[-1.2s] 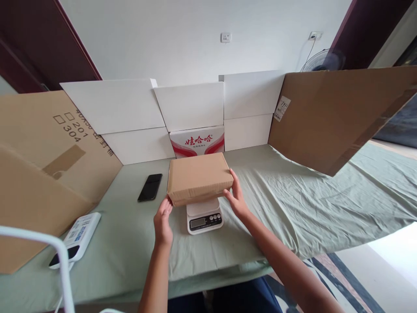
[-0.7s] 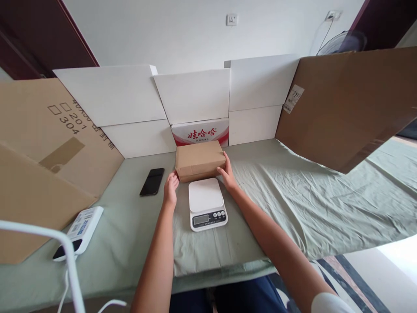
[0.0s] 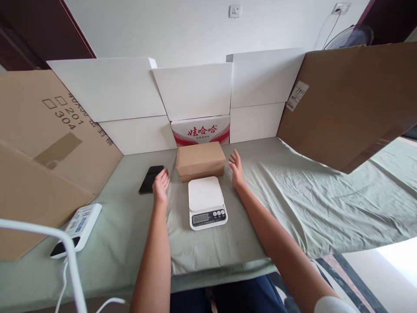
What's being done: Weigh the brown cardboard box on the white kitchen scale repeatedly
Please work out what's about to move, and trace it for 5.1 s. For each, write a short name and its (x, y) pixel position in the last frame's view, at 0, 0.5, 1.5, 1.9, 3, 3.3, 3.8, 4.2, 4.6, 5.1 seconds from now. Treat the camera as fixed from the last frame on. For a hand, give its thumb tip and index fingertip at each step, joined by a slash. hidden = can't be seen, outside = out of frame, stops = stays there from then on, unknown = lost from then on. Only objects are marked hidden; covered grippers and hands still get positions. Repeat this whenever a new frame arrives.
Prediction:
small brown cardboard box: (201, 161) (200, 158) (204, 181) (204, 181) (204, 181) (205, 182) (205, 179) (200, 158) (200, 161) (201, 162)
left hand: (158, 175)/(165, 169) (168, 176)/(175, 169) (167, 214)/(172, 199) (169, 214)/(171, 198) (161, 211)/(167, 196) (162, 210)/(169, 196) (168, 206)/(171, 194) (171, 171)/(174, 164) (174, 175)/(177, 169) (166, 177)/(171, 168)
right hand: (229, 162)/(234, 151) (223, 164)/(225, 150) (237, 191)/(235, 172) (237, 190)/(236, 172) (241, 184)/(239, 170) (240, 184)/(237, 170) (236, 187)/(236, 169) (223, 163)/(227, 147) (220, 165)/(223, 152) (226, 165)/(230, 153)

